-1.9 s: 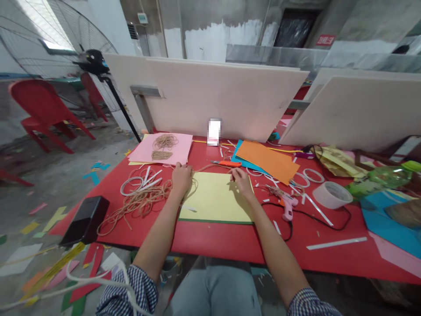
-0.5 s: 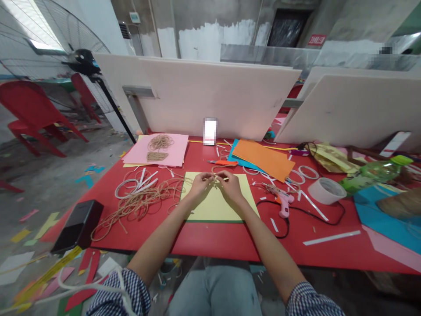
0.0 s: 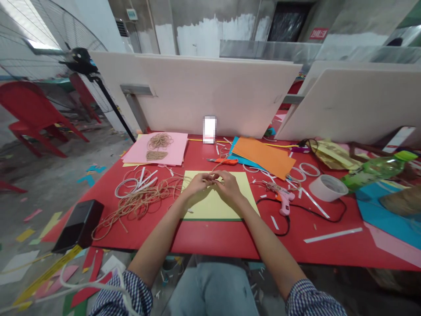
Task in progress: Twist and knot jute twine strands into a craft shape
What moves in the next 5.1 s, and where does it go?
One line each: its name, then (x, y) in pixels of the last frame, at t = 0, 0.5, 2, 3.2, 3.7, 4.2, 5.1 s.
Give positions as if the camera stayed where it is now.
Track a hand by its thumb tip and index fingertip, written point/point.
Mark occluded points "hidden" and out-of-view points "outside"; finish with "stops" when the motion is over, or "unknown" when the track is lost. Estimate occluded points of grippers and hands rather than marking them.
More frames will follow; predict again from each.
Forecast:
right hand: (214, 180)/(209, 175) (213, 178)/(216, 181) (215, 175)/(217, 179) (216, 178)/(215, 181) stops

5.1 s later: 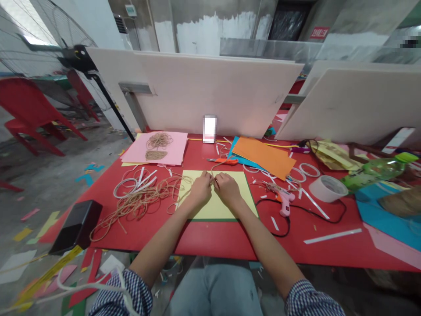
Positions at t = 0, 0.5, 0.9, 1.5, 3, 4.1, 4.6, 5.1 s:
left hand: (209, 181)/(212, 182) (210, 176)/(213, 177) (210, 176)/(213, 177) (212, 177)/(213, 179) (211, 178)/(214, 179) (212, 180)/(213, 180) (212, 174)/(211, 177) (213, 173)/(211, 176)

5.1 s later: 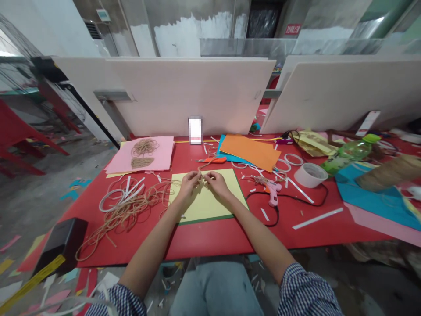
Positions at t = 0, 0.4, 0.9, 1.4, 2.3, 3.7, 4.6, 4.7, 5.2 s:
pink hot glue gun: (272, 190) (272, 190) (273, 190) (282, 184) (277, 183) (282, 195) stops
right hand: (203, 173)/(203, 179) (246, 170)/(247, 174) (273, 198)/(278, 201) (279, 192)/(286, 192) (274, 197)/(281, 193) (277, 196)/(282, 192) (210, 174)/(207, 175) (209, 175)/(207, 177) (206, 177)/(204, 178)

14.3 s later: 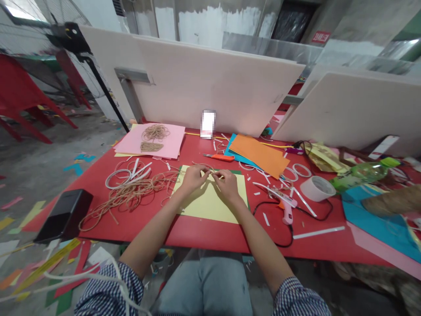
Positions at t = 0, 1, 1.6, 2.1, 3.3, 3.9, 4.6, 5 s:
left hand: (210, 172)/(210, 174) (210, 172)/(212, 174) (210, 172)/(210, 173) (209, 167)/(208, 173) (214, 171)/(210, 180) (215, 173)/(211, 176) (212, 168)/(206, 170) (205, 161)/(205, 175)
right hand: (212, 173)/(212, 177) (213, 170)/(211, 173) (217, 174)/(218, 177) (217, 169)/(214, 168) (218, 171)/(220, 176) unknown

